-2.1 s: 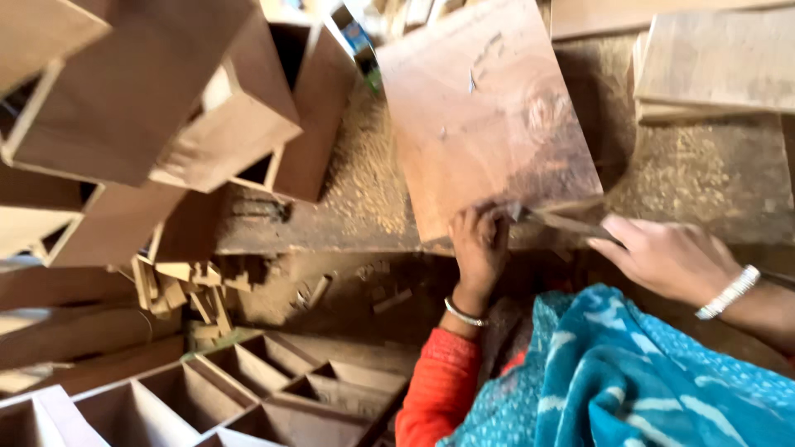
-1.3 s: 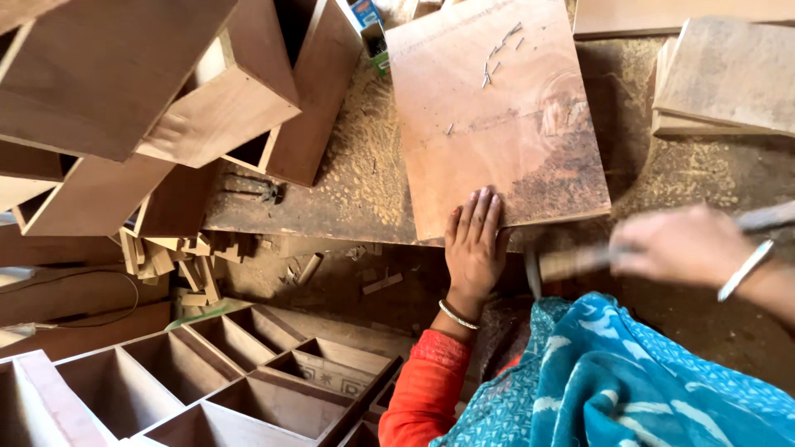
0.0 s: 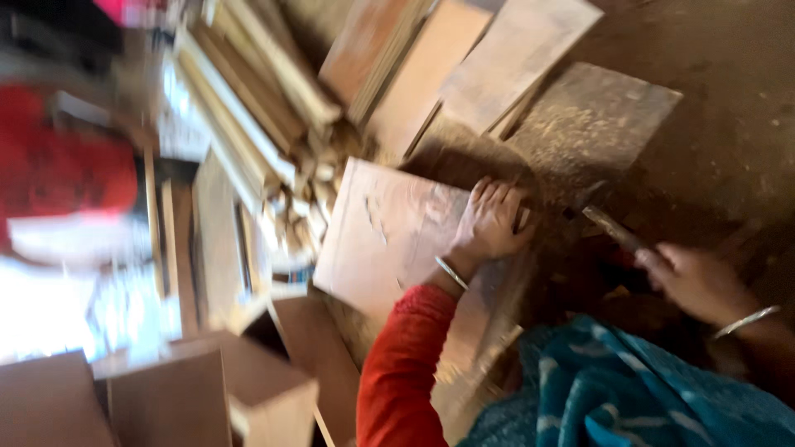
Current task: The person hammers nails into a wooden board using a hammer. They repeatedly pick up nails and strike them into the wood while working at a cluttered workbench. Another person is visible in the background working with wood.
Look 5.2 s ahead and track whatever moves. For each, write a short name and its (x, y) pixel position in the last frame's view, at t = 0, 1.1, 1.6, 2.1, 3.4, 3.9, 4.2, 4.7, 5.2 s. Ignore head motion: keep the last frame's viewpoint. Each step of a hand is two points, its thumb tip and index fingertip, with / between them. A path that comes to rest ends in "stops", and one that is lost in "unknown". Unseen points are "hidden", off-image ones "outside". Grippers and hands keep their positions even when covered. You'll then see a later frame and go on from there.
hammer with wooden handle: (627, 238) (560, 259) (563, 254) (634, 245) (591, 332) (592, 302) (573, 319) (667, 363) (706, 365)
left hand: (539, 224)/(529, 193) (527, 203)/(523, 191) (527, 207)/(523, 194) (527, 194)/(524, 186) (544, 190)/(537, 171) (544, 183)/(535, 163) (542, 177)/(534, 160) (511, 185)/(508, 168) (410, 200)/(398, 200)
right hand: (642, 258)/(650, 269) (556, 277)/(556, 282) (558, 271)/(548, 276) (621, 274)/(603, 289) (584, 351)/(614, 344) (593, 337)/(621, 333) (584, 334)/(615, 337) (653, 388)/(673, 394) (657, 391)/(673, 395)

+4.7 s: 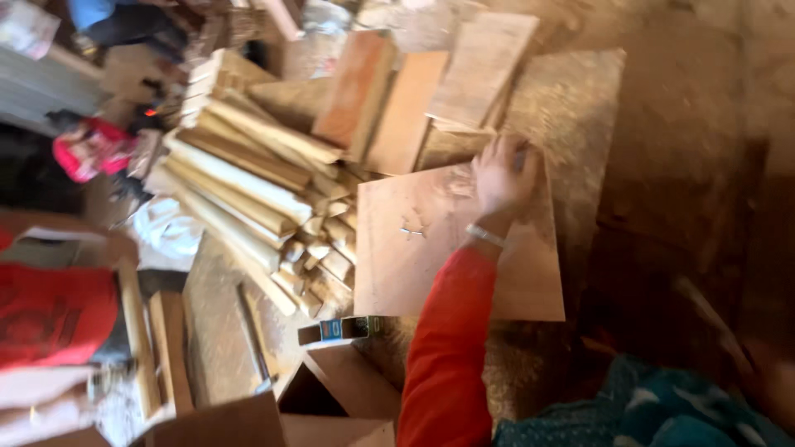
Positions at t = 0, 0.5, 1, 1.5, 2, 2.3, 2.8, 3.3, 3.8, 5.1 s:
hammer with wooden handle: (714, 317) (751, 312) (751, 326) (712, 314) (659, 262) (654, 220) (583, 161) (616, 184) (623, 217) (640, 177)
left hand: (526, 153)/(520, 138) (433, 195)/(420, 201) (489, 176)/(484, 169) (509, 178)/(509, 172) (522, 169)/(521, 162) (520, 167)/(519, 161) (526, 167)/(520, 159) (521, 166)/(517, 157) (537, 154)/(542, 161) (562, 139)/(556, 149)
right hand: (711, 344)/(732, 350) (716, 352)/(732, 356) (734, 358)/(755, 350) (713, 355)/(707, 329) (679, 309)/(681, 299) (672, 247)/(690, 266) (603, 181)/(631, 184) (633, 203)/(649, 216) (635, 237)/(636, 257) (650, 198)/(672, 209)

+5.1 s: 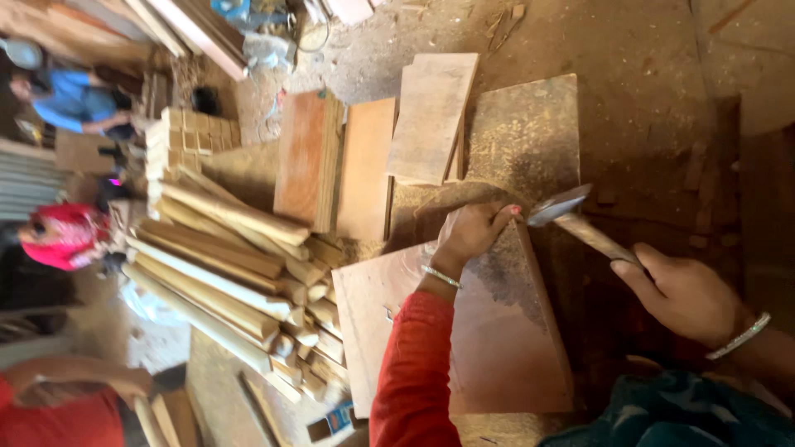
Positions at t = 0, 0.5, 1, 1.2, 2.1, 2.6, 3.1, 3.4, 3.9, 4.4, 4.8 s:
hammer with wooden handle: (602, 241) (574, 238) (602, 240) (578, 243) (602, 243) (651, 266) (649, 269) (608, 273) (551, 262) (478, 207) (466, 208)
plywood box with dark-stained top: (450, 323) (450, 323) (450, 323) (450, 323) (450, 323) (423, 334) (448, 302) (431, 297) (446, 290) (427, 336) (433, 348)
left hand: (517, 210)/(514, 214) (516, 212)/(517, 206) (516, 214)/(511, 217) (510, 216)/(515, 211) (515, 211)/(507, 218) (542, 414)/(536, 371) (602, 323)/(582, 286) (430, 259)/(407, 244) (354, 309)/(334, 311) (393, 406)/(371, 417) (431, 425)/(411, 421)
right hand: (615, 266)/(641, 272) (604, 263)/(641, 257) (603, 265)/(627, 252) (600, 275)/(625, 261) (627, 273)/(656, 266) (682, 309)/(689, 295) (666, 305)/(680, 312) (612, 313)/(607, 296) (556, 294)/(563, 269) (471, 227)/(481, 211) (471, 226)/(469, 224)

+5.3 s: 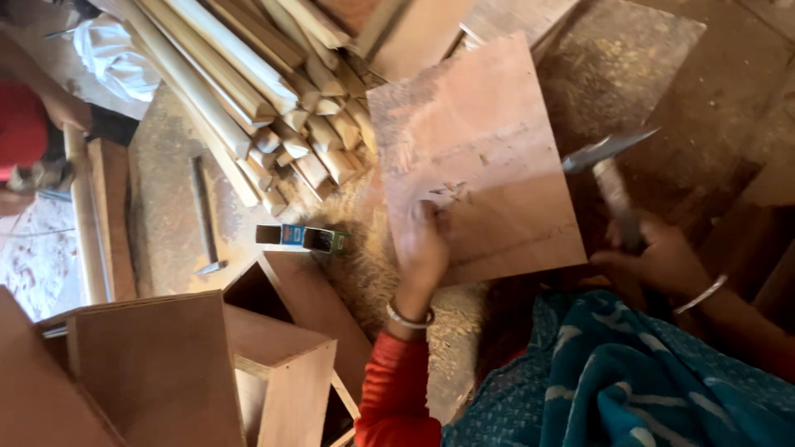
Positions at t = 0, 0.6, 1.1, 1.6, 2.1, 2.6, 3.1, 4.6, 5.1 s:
hammer with wooden handle: (621, 211) (581, 214) (603, 247) (608, 242) (552, 263) (533, 267) (540, 268) (531, 274) (551, 234)
left hand: (443, 216)/(437, 208) (451, 270)/(450, 265) (466, 262)/(466, 256) (468, 261)/(468, 257) (468, 261)/(467, 257) (469, 260)/(464, 256) (466, 263)/(456, 242) (463, 257)/(458, 235) (402, 210)/(397, 199)
right hand: (597, 259)/(610, 241) (557, 252)/(581, 243) (581, 282)/(603, 278) (588, 277)/(610, 278) (563, 285)/(577, 279) (546, 291)/(563, 272) (554, 295)/(576, 285) (554, 290)/(579, 280) (568, 259)/(591, 256)

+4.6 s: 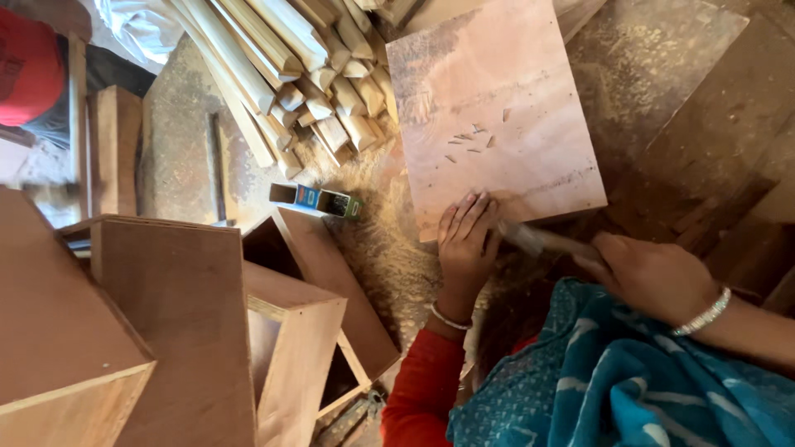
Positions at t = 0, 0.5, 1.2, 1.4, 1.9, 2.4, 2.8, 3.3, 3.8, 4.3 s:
hammer with wooden handle: (565, 246) (587, 212) (598, 210) (596, 207) (595, 206) (597, 204) (538, 236) (480, 245) (477, 232) (464, 232)
small metal nail: hidden (430, 166) (393, 230) (401, 240) hidden hidden hidden hidden hidden hidden
left hand: (496, 226)/(494, 202) (437, 176)/(433, 165) (399, 231)/(394, 225) (404, 241)/(404, 238) (423, 245)/(421, 239) (424, 243)/(422, 238) (425, 242)/(422, 237) (428, 242)/(422, 239) (411, 230)/(406, 214) (406, 230)/(405, 211)
right hand: (589, 262)/(615, 255) (603, 237)/(625, 237) (607, 231)/(634, 236) (607, 230)/(635, 236) (604, 230)/(633, 236) (604, 228)/(634, 238) (554, 253)/(575, 249) (493, 256)/(516, 248) (492, 252)/(511, 238) (492, 251)/(509, 234)

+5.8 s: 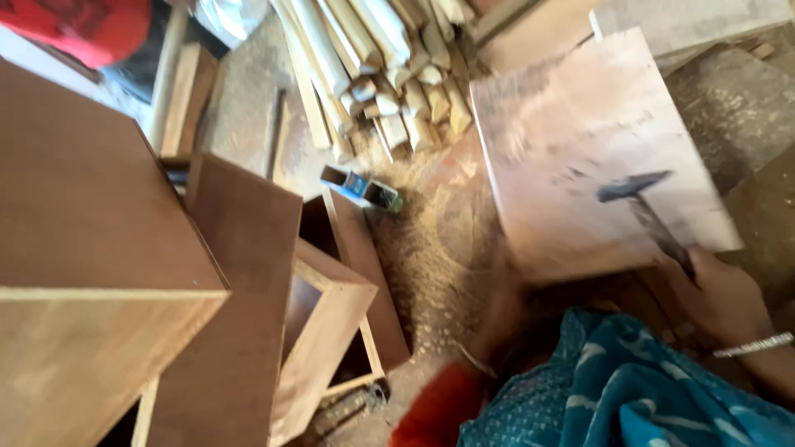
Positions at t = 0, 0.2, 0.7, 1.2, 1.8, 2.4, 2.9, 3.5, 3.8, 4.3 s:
hammer with wooden handle: (662, 236) (685, 253) (662, 270) (688, 200) outside (721, 209) outside outside outside (718, 257)
plywood box with dark-stained top: (596, 161) (632, 169) (622, 188) (542, 186) (539, 187) (555, 169) (566, 169) stops
left hand: (505, 266)/(509, 238) (529, 241)/(518, 214) (485, 141)/(474, 137) (450, 243)/(434, 232) (537, 189)/(526, 184) (527, 187)/(528, 176) (534, 184)/(535, 177) (646, 217)/(645, 208) (643, 213)/(644, 205) (641, 215)/(641, 202)
right hand: (656, 264)/(681, 270) (670, 284)/(694, 291) (655, 297)/(661, 291) (673, 209)/(666, 199) (782, 268)/(759, 279) (709, 214)/(688, 221) (774, 277)/(745, 286) (783, 280)/(756, 287) (791, 281)/(790, 287) (728, 284)/(756, 286)

